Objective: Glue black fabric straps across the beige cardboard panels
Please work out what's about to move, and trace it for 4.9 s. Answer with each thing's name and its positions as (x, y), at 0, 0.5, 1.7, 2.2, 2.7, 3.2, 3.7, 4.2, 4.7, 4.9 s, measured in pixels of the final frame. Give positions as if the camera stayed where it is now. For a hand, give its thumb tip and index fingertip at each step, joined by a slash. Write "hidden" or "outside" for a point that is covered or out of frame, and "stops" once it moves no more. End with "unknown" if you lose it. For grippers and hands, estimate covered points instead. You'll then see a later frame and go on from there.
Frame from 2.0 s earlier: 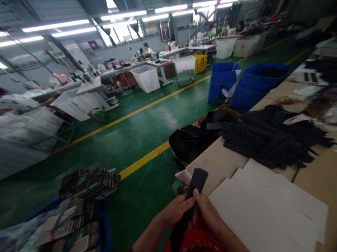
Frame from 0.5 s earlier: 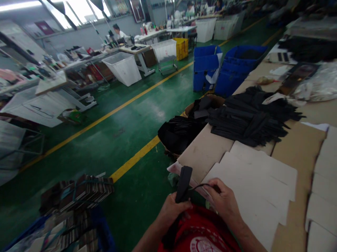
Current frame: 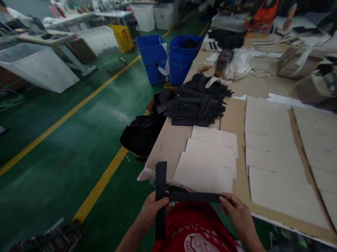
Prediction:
bunch of black fabric straps: (161, 200) (176, 170) (178, 161) (179, 160) (179, 163) (179, 165) (180, 161) stops
black fabric strap: (195, 197) (207, 178) (204, 173) stops
left hand: (170, 198)/(168, 196) (186, 172)/(182, 174) (183, 167)/(180, 170) (184, 166)/(181, 166) unknown
right hand: (221, 198)/(220, 198) (231, 184)/(232, 187) (229, 182)/(230, 185) stops

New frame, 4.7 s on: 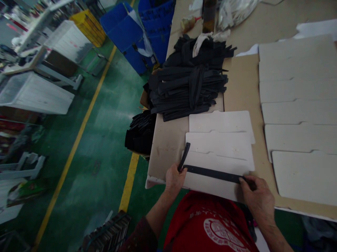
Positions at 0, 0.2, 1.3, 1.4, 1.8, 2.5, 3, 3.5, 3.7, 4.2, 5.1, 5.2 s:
bunch of black fabric straps: (182, 162) (181, 162) (190, 161) (190, 161) (190, 161) (185, 174) (180, 161) (180, 174) (189, 184) (189, 181) (180, 152) (180, 152)
black fabric strap: hidden hidden hidden hidden hidden hidden hidden hidden hidden (205, 177) (215, 148) (216, 148)
left hand: (185, 169)/(182, 167) (185, 169)/(181, 167) (192, 168)/(187, 166) (192, 168)/(187, 166) (188, 167)/(186, 169) (188, 180)/(187, 180) (180, 163)/(180, 161) (184, 174)/(188, 176) (195, 182)/(200, 185) (198, 190)/(197, 189) (189, 148)/(187, 147) (189, 147)/(187, 147)
right hand: (241, 179)/(245, 178) (241, 179)/(244, 178) (233, 175)/(241, 178) (234, 175)/(242, 178) (241, 179)/(242, 182) (229, 172)/(230, 163) (246, 182)/(249, 173) (239, 181)/(241, 172) (217, 171)/(214, 162) (219, 173)/(222, 178) (246, 150)/(245, 146) (245, 150)/(245, 146)

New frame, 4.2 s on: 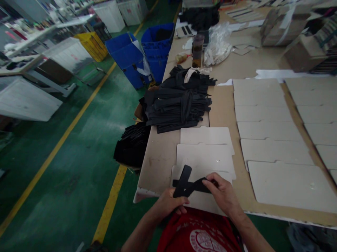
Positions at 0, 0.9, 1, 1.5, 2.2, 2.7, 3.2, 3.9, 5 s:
bunch of black fabric straps: (180, 190) (172, 162) (172, 163) (172, 162) (173, 162) (172, 163) (174, 157) (177, 154) (182, 151)
black fabric strap: (194, 185) (203, 158) stops
left hand: (187, 198)/(187, 198) (180, 158)/(178, 158) (180, 158)/(178, 158) (180, 158)/(178, 158) (179, 158)/(178, 158) (180, 160)/(179, 160) (181, 159)/(179, 160) (181, 159)/(179, 158) (187, 158)/(182, 157)
right hand: (206, 180)/(209, 185) (228, 160)/(228, 157) (228, 160)/(228, 157) (227, 159)/(227, 156) (227, 160)/(227, 156) (226, 160)/(225, 159) (226, 162)/(225, 160) (226, 161)/(225, 160) (222, 159)/(223, 159)

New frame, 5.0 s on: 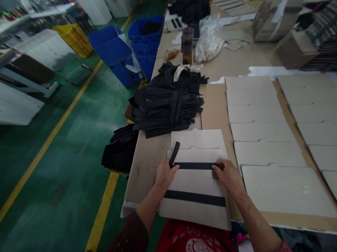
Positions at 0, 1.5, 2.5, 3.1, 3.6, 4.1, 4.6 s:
bunch of black fabric straps: (173, 158) (160, 169) (156, 175) (153, 187) (156, 188) (177, 204) (178, 199)
black fabric strap: (195, 166) (196, 166) (196, 160) (197, 196) (195, 198) stops
beige cardboard panel: (196, 165) (196, 167) (196, 161) (197, 200) (195, 201) stops
left hand: (178, 166)/(173, 164) (171, 176)/(168, 178) (167, 166)/(165, 167) (160, 192)/(159, 193) (161, 195)/(160, 195) (184, 198)/(189, 205) (189, 196)/(188, 197)
right hand: (215, 165)/(217, 165) (221, 173)/(223, 165) (224, 167)/(224, 166) (229, 206)/(230, 204) (225, 208)/(227, 206) (196, 192)/(194, 179) (194, 185)/(191, 175)

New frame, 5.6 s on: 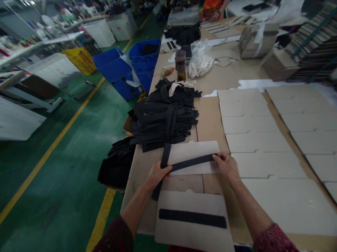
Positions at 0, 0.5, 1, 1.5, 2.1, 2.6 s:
left hand: (173, 167)/(171, 166) (171, 160)/(169, 159) stops

